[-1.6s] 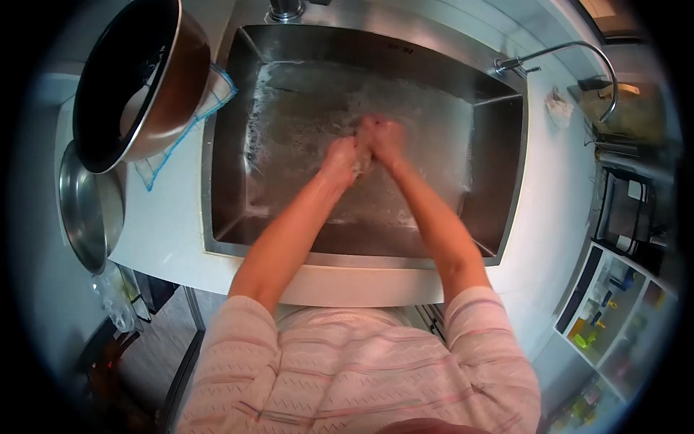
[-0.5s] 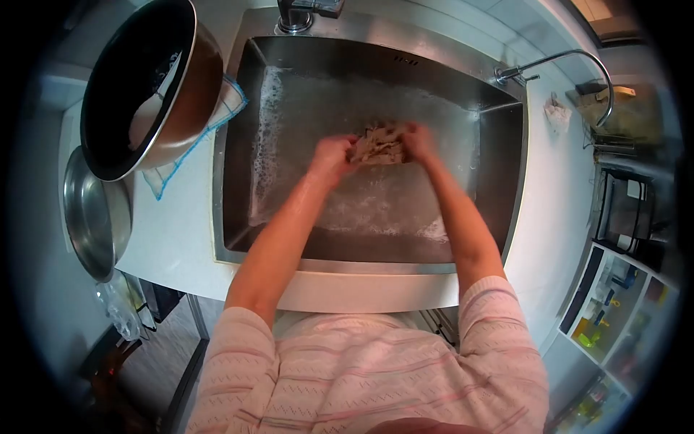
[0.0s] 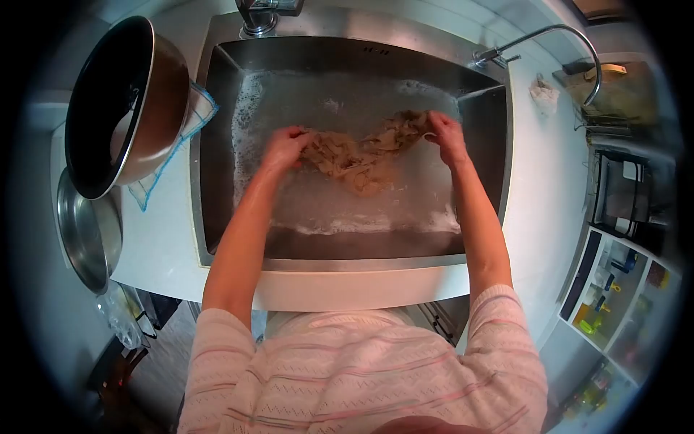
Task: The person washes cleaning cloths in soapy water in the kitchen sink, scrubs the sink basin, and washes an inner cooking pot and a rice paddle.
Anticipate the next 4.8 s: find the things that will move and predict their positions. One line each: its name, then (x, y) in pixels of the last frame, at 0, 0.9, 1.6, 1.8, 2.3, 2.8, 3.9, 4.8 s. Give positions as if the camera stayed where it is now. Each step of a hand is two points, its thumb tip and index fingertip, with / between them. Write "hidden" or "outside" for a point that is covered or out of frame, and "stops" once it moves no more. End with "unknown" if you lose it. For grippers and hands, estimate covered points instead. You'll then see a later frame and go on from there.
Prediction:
beige cleaning cloth: (360, 157) (382, 145) (374, 140) (341, 164) (380, 141) (375, 135) (347, 149) (354, 168)
left hand: (307, 136)/(307, 137) (360, 145)/(360, 143) (346, 128)/(355, 135) (340, 139)/(350, 140) (344, 136)/(351, 143) (347, 136)/(347, 125) (341, 136)/(350, 140) (353, 142)/(363, 135)
right hand: (433, 113)/(427, 115) (401, 137)/(403, 139) (385, 136)/(388, 129) (318, 182)/(321, 172) (407, 132)/(408, 131) (399, 130)/(401, 124) (347, 152)/(352, 147) (346, 133)/(354, 133)

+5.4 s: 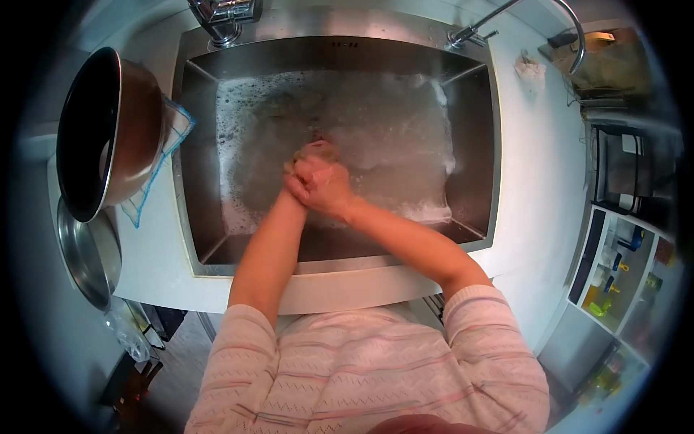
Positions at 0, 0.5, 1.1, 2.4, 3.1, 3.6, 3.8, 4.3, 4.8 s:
beige cleaning cloth: (312, 157) (360, 133) (381, 135) (352, 160) (355, 158) (371, 163) (340, 182) (357, 156) (363, 155)
left hand: (325, 149)/(338, 146) (320, 129)/(319, 134) (360, 144)/(353, 133) (332, 139)/(339, 138) (329, 142)/(330, 139) (357, 156)/(363, 173) (340, 139)/(360, 157) (359, 157)/(372, 147) (376, 158)/(371, 158)
right hand: (302, 166)/(307, 154) (402, 129)/(409, 134) (405, 139)/(403, 133) (362, 133)/(368, 132) (379, 144)/(382, 140) (381, 165)/(380, 147) (340, 203)/(332, 186) (372, 134)/(345, 132) (346, 112)/(339, 109)

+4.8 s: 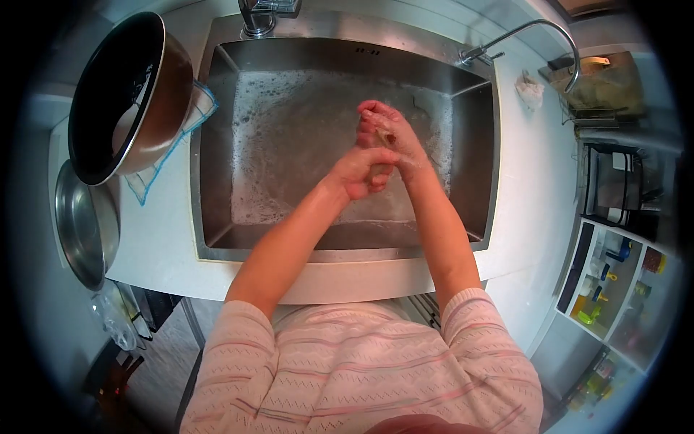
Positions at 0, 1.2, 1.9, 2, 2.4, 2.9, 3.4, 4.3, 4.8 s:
beige cleaning cloth: (380, 152) (382, 171) (528, 149) (536, 148) (532, 154) stops
gray mesh scrubbing cloth: hidden hidden (432, 173) (432, 173) (396, 173) (347, 156) (342, 160) (425, 135) (392, 133)
left hand: (393, 155)/(387, 155) (391, 188)/(385, 189) (401, 167)/(396, 160) (392, 167)/(389, 163) (373, 161)/(372, 161) (345, 140)/(353, 147) (332, 136)/(339, 141) (375, 98)/(384, 101) (409, 164)/(413, 139)
right hand: (370, 110)/(362, 108) (384, 132)/(380, 132) (545, 161)/(550, 160) (526, 157)/(535, 148) (404, 164)/(406, 161) (330, 163)/(342, 165) (342, 150)/(343, 145) (498, 119)/(477, 118) (422, 126)/(411, 115)

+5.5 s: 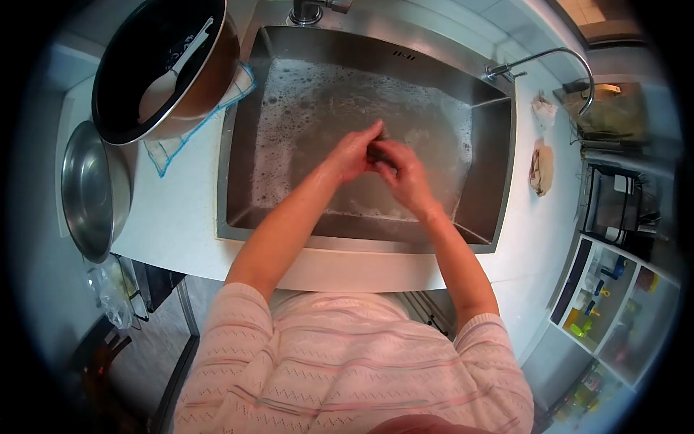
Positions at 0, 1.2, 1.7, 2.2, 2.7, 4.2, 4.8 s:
gray mesh scrubbing cloth: (376, 153) (332, 151) (380, 138) (360, 55) (264, 119) (380, 210) (315, 183)
round steel drain cover: hidden (447, 48) (459, 35) stops
left hand: (382, 133)/(389, 140) (331, 147)/(335, 136) (332, 173)/(340, 145) (223, 153)/(214, 129) unknown
right hand: (384, 161)/(381, 142) (464, 48)/(467, 52) (392, 136)/(391, 128) (358, 54)/(358, 53) (257, 127)/(261, 128) (387, 213)/(388, 215) (307, 175)/(307, 171)

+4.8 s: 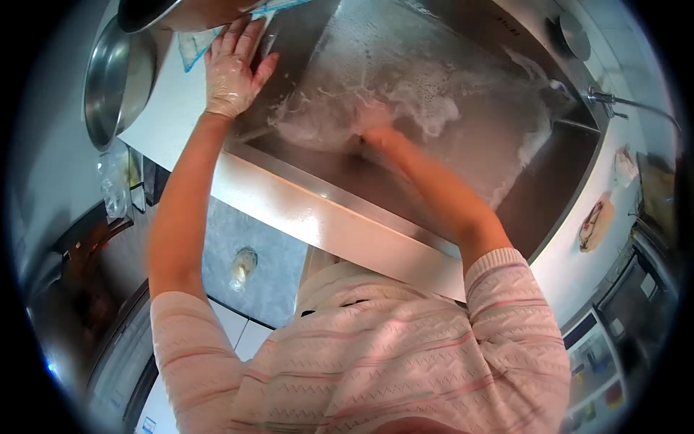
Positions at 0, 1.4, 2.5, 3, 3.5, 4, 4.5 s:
gray mesh scrubbing cloth: (360, 126) outside (542, 79) (540, 112) (553, 118) (485, 225) (423, 149)
right hand: (353, 114)/(356, 109) outside (540, 81)/(541, 84) (533, 115)/(535, 116) (539, 132)/(540, 128) (485, 223)/(490, 222) (424, 141)/(427, 142)

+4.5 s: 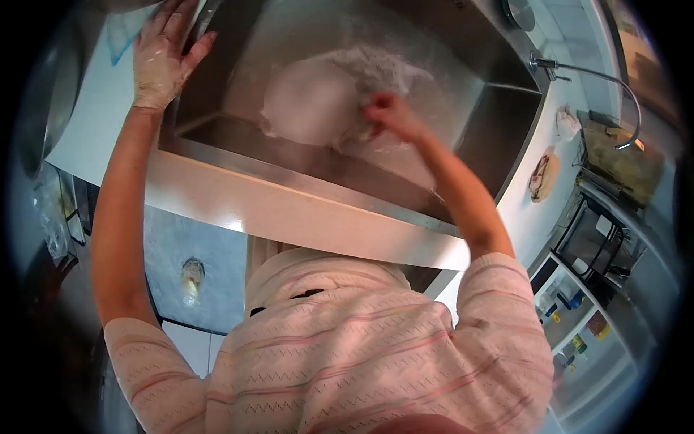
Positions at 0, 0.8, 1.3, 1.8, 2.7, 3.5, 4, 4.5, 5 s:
gray mesh scrubbing cloth: (367, 122) (399, 173) (295, 102) (227, 106) outside outside (253, 39) (215, 2) (185, 122)
right hand: (368, 113)/(369, 114) (406, 173)/(401, 169) (286, 91)/(286, 91) (236, 118)/(224, 113) outside outside (257, 51)/(255, 43) (217, 10)/(212, 2) (181, 110)/(175, 106)

